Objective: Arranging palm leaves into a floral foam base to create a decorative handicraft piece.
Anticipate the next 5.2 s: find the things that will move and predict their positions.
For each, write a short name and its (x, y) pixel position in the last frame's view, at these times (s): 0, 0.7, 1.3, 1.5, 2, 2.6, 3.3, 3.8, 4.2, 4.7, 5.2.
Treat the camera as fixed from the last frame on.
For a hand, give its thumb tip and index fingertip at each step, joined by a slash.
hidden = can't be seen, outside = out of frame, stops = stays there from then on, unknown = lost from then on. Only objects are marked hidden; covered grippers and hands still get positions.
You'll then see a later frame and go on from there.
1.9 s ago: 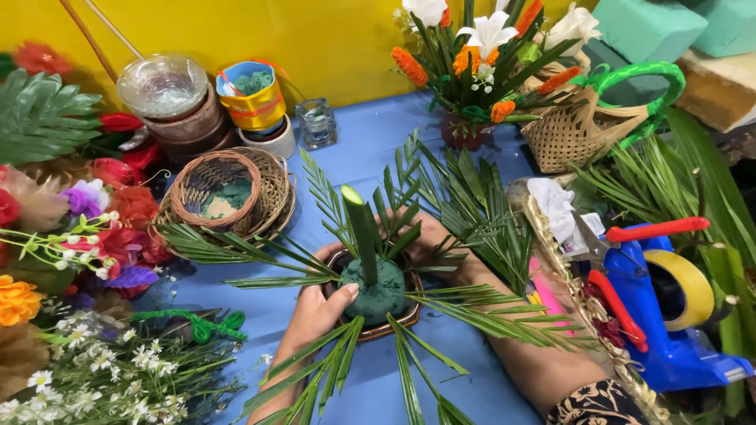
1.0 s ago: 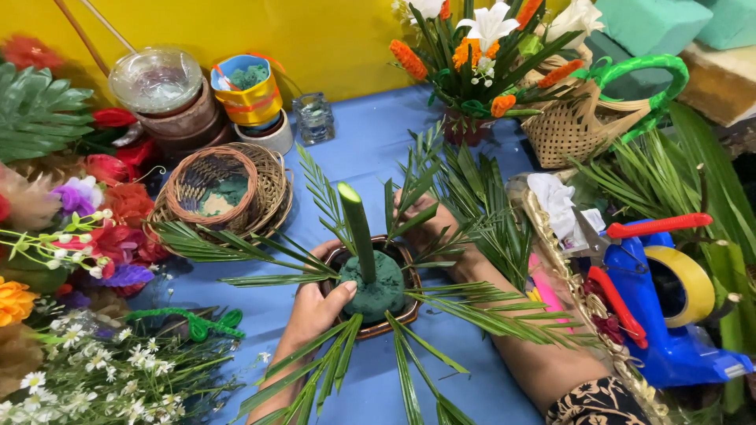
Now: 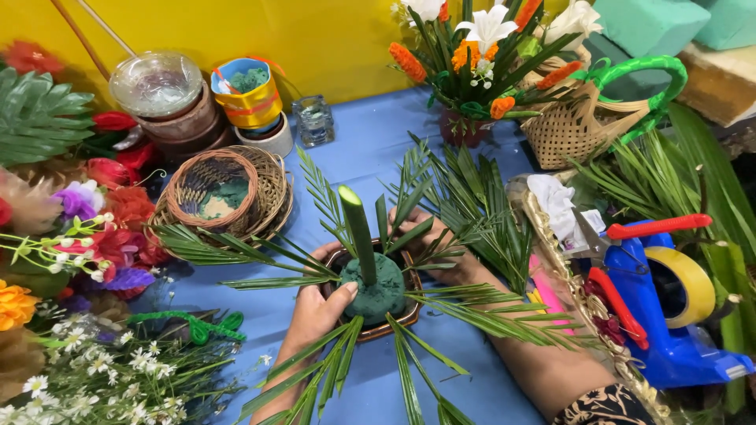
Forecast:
brown pot with green floral foam and upright stalk: (372, 290) (373, 291) (374, 291) (373, 291) (373, 293) (371, 288) (364, 286) (354, 299) (349, 302) (344, 292) (346, 292)
trimmed palm leaf with spread leaflets: (408, 195) (404, 198) (404, 202) (405, 202) (403, 220) stops
left hand: (350, 285)/(342, 247) (352, 286)/(344, 247) (353, 284)/(336, 242) (351, 283)/(331, 242) (340, 302)/(332, 282) (328, 288)/(312, 314) (320, 267)/(329, 260) (321, 284)/(321, 251) (315, 281)/(313, 251) (312, 268)/(309, 243) (318, 270)/(316, 242)
right hand: (396, 226)/(392, 224) (396, 225)/(390, 225) (396, 229)/(388, 227) (393, 231)/(384, 228) (389, 230)/(376, 225) (395, 234)/(378, 227) (401, 248)/(387, 242) (398, 273)/(383, 260) (389, 273)/(387, 272) (385, 265)/(376, 258) (360, 216)/(348, 215)

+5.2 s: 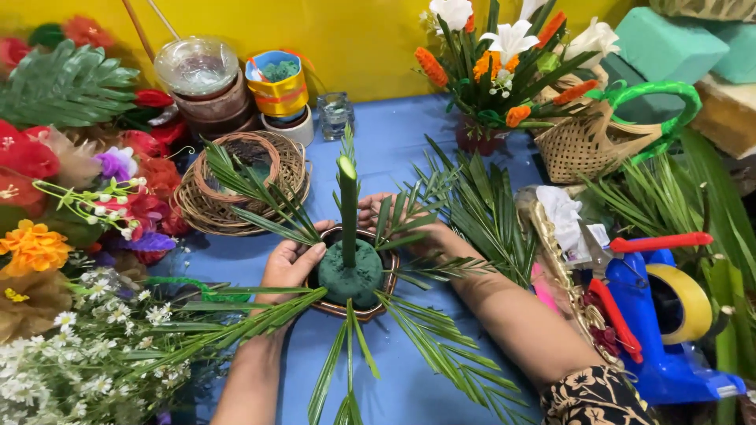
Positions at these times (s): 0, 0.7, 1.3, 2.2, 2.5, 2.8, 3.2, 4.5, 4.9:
narrow trimmed palm leaf: (348, 150) (343, 150) (372, 149) (355, 146) (351, 140) (342, 136) (347, 135) (332, 147) (343, 147)
right hand: (371, 204)/(359, 203) (355, 208)/(345, 204) (368, 176)/(366, 178) (352, 187)/(352, 195) (348, 191)/(350, 196) (342, 197)/(345, 199) (345, 192)/(346, 197) (338, 213)/(345, 218) (357, 205)/(351, 197)

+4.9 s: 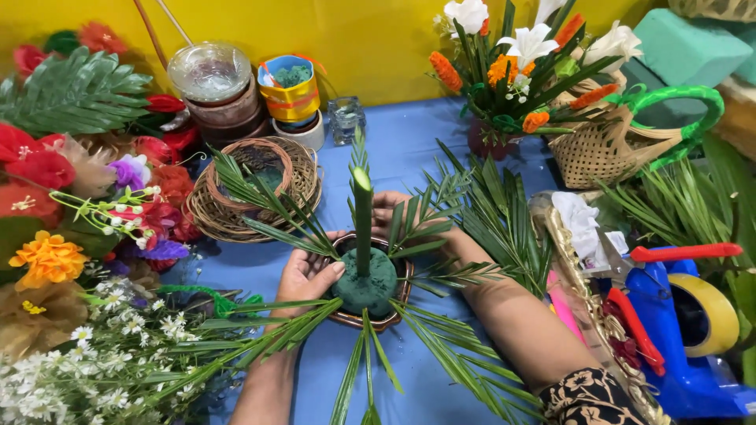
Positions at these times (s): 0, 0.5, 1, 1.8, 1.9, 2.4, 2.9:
narrow trimmed palm leaf: (359, 157) (347, 172) stops
left hand: (343, 267)/(336, 235) (349, 267)/(335, 238) (339, 261)/(332, 240) (323, 254)/(331, 242) stops
right hand: (370, 213)/(364, 204) (404, 243)/(390, 231) (460, 240)/(449, 233) (503, 270)/(515, 242) (505, 268)/(515, 244) (553, 236)/(555, 220) (513, 248)/(519, 228)

